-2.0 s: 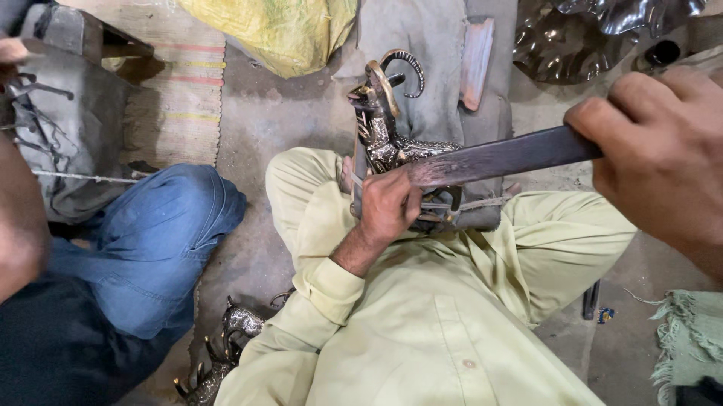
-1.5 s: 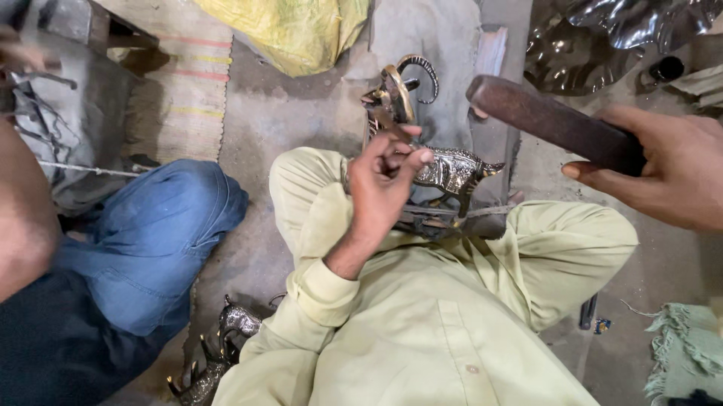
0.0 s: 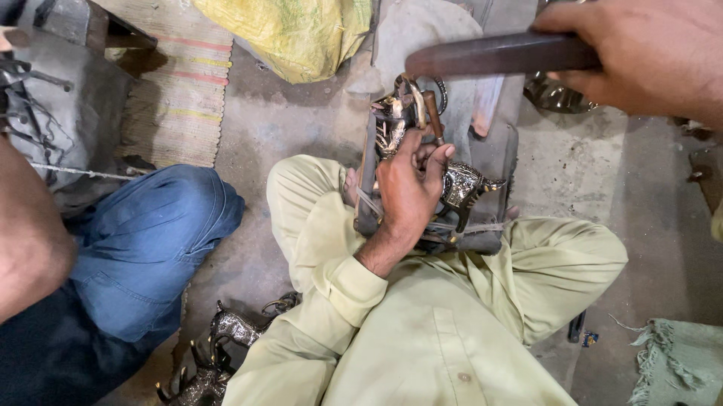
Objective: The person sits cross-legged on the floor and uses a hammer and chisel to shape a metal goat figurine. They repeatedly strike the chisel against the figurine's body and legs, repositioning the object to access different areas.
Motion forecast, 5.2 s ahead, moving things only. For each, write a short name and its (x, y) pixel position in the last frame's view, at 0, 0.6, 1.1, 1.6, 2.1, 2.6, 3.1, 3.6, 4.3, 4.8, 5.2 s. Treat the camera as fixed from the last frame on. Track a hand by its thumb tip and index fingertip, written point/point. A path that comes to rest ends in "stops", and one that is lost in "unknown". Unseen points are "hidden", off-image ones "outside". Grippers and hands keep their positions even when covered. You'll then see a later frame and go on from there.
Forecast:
dark wooden bar mallet: (520, 54) (526, 42) (531, 57) (532, 64) (561, 72) (549, 135) (545, 120) (554, 124) (567, 113) (556, 138) (555, 150)
small brown chisel: (435, 120) (438, 124) (437, 125) (438, 127) (438, 141) (447, 164) (447, 167) (459, 165) (461, 163) (459, 169) (461, 176)
left hand: (448, 146)/(434, 137) (451, 149)/(436, 134) (453, 151)/(436, 138) (455, 153)/(437, 142) (453, 174)/(445, 153) (453, 176)/(450, 157) (444, 176)/(450, 167) (451, 173)/(457, 160) (460, 174)/(461, 156) (461, 179)/(456, 167) (458, 186)/(461, 175)
right hand: (551, 76)/(550, 32) (571, 66)/(556, 20) (575, 68)/(565, 31) (583, 70)/(556, 35) (588, 124)/(591, 82) (577, 158)/(578, 122) (606, 126)/(589, 86) (626, 118)/(613, 92) (633, 130)/(619, 106) (634, 146)/(625, 117) (629, 150)/(623, 126)

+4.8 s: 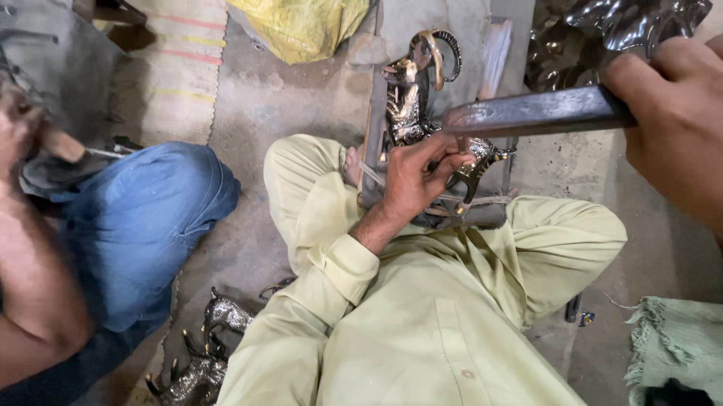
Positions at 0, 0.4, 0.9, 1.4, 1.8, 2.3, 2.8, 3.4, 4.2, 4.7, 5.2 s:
dark wooden bar mallet: (559, 111) (559, 121) (574, 126) (617, 101) (671, 111) (540, 160) (552, 105) (532, 104) (530, 88) (506, 99) (499, 99)
small brown chisel: (462, 144) (464, 152) (467, 162) (470, 155) (384, 117) (445, 111) (443, 116) (424, 121) (406, 126) (398, 136) (388, 136)
left hand: (463, 155)/(459, 142) (461, 163)/(464, 151) (447, 164)/(461, 149) (453, 164)/(463, 147) (412, 140)/(401, 117) (438, 132)/(440, 106) (429, 131)/(434, 106) (407, 136)/(416, 114) (403, 139)/(404, 120) (395, 142)/(397, 127) (407, 142)/(405, 135)
right hand: (636, 117)/(629, 85) (632, 120)/(627, 94) (630, 123)/(632, 103) (645, 134)/(636, 98) (608, 171)/(624, 154) (519, 202)/(531, 188) (581, 137)/(585, 97) (587, 119)/(585, 90) (582, 116)/(561, 77) (566, 102)/(556, 70) (571, 93)/(552, 66)

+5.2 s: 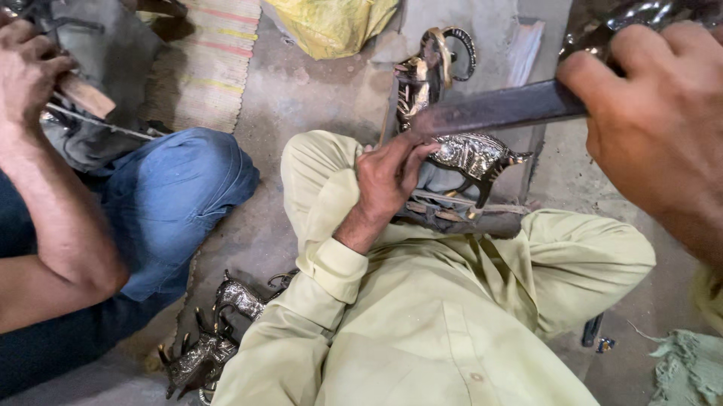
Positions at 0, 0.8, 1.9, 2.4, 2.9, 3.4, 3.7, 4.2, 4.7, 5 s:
metal goat figurine: (452, 152) (452, 152) (452, 152) (452, 152) (466, 157) (544, 143) (527, 171) (500, 131) (467, 114) (485, 65)
dark wooden bar mallet: (520, 107) (525, 116) (519, 258) (503, 272) stops
small brown chisel: (407, 137) (393, 137) (370, 149) (390, 185) (410, 218) (432, 231) (430, 201) (426, 218) (422, 237) (415, 151)
grey holding cord: (450, 201) (450, 201) (450, 201) (450, 201) (440, 210) (451, 207) (428, 198) (395, 186) (394, 187) (457, 153)
left hand: (425, 145)/(423, 138) (411, 141)/(408, 133) (371, 153)/(378, 149) (408, 201)/(398, 180) (403, 221)/(405, 205) (421, 236)/(427, 221) (421, 204)/(428, 189) (434, 248)/(441, 239) (410, 228)/(421, 219) (428, 156)/(431, 146)
right hand: (598, 105)/(579, 77) (593, 128)/(579, 95) (527, 270)/(530, 250) (464, 87)/(478, 62) (514, 113)/(501, 101) (671, 68)/(619, 87) (669, 74)/(595, 129) (571, 167)/(554, 230) (409, 195)/(424, 189) (455, 198)/(484, 168)

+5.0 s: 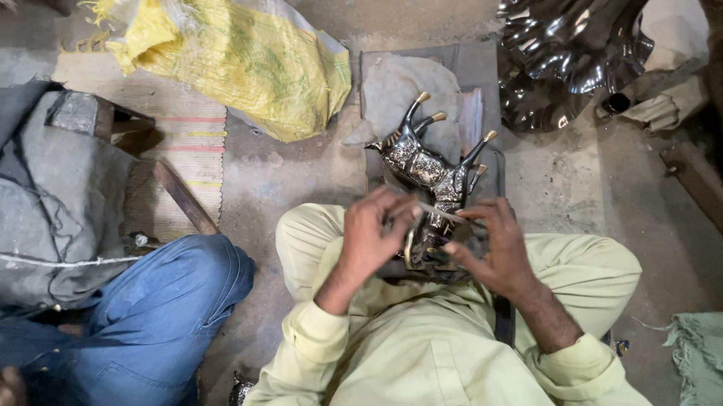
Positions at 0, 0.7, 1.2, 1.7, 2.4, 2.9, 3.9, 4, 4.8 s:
dark wooden bar mallet: (504, 316) (504, 316) (504, 316) (514, 274) (584, 207) (629, 172) (589, 189) (620, 187) (580, 188)
small brown chisel: (398, 210) (392, 215) (374, 187) (403, 143) (480, 165) (486, 171) (483, 177) stops
grey holding cord: (438, 212) (431, 227) (429, 226) (447, 230) stops
left hand: (411, 212)/(411, 202) (415, 242)/(401, 214) (371, 204)/(381, 183) (416, 181)/(414, 147) (469, 190)/(470, 161) (471, 191)/(470, 167) (469, 194)/(478, 169) (467, 194)/(476, 168) (459, 190)/(475, 167)
right hand: (446, 246)/(465, 212) (437, 241)/(459, 226) (469, 230)/(477, 223) (501, 283)/(520, 257) (544, 233)/(561, 217) (576, 202)/(596, 176) (582, 212)/(594, 185) (584, 209)/(602, 182) (587, 208)/(606, 180)

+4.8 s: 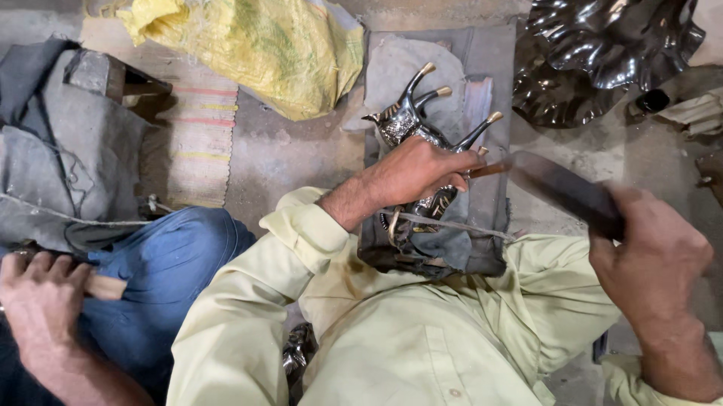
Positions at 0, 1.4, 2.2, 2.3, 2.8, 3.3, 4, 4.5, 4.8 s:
dark wooden bar mallet: (574, 197) (570, 184) (566, 183) (572, 183) (576, 121) (599, 91) (594, 86) (567, 99) (575, 89)
small brown chisel: (483, 171) (477, 172) (446, 116) (471, 111) (483, 120) (485, 119) (479, 113) stops
left hand: (460, 184)/(479, 162) (460, 192)/(472, 165) (449, 149)/(443, 118) (471, 145)/(467, 113) (476, 145)/(477, 119) (475, 147)/(474, 119) (473, 142)/(472, 114) (472, 144)/(470, 121) (470, 146)/(469, 121)
right hand: (593, 215)/(618, 188) (604, 207)/(618, 173) (553, 224)/(567, 194) (546, 213)/(549, 182) (591, 148)/(606, 98) (607, 144)/(617, 94) (606, 128)/(621, 80) (611, 134)/(612, 91) (609, 132)/(616, 87)

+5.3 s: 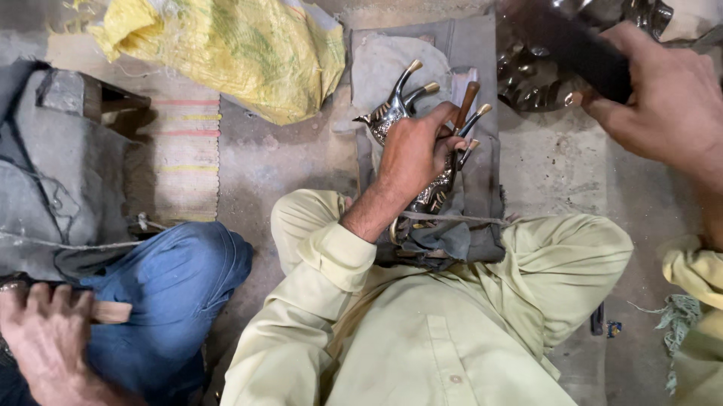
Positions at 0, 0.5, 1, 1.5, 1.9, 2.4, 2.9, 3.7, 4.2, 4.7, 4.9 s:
dark wooden bar mallet: (582, 54) (566, 76) (542, 83) (538, 72) (534, 87) (542, 120) (539, 226) (623, 220) (561, 221) (561, 228) (557, 233)
small brown chisel: (464, 109) (463, 112) (460, 118) (457, 121) (454, 129) (430, 127) (495, 162) (501, 177) (501, 181) (495, 190) (493, 192)
left hand: (460, 138)/(457, 116) (463, 140)/(457, 121) (457, 144)/(452, 126) (461, 149)/(446, 134) (459, 153)/(447, 140) (449, 143)/(437, 130) (472, 184)/(489, 154) (469, 188)/(480, 171) (467, 192)/(481, 173) (460, 195)/(479, 183) (460, 196)/(481, 183)
right hand: (590, 109)/(590, 61) (591, 109)/(599, 60) (592, 108)/(583, 65) (589, 101)/(585, 58) (592, 99)/(577, 59) (604, 133)/(588, 99) (517, 246)/(530, 220) (569, 237)/(597, 223) (561, 238)/(587, 233) (560, 252)/(582, 237) (564, 256)/(585, 241)

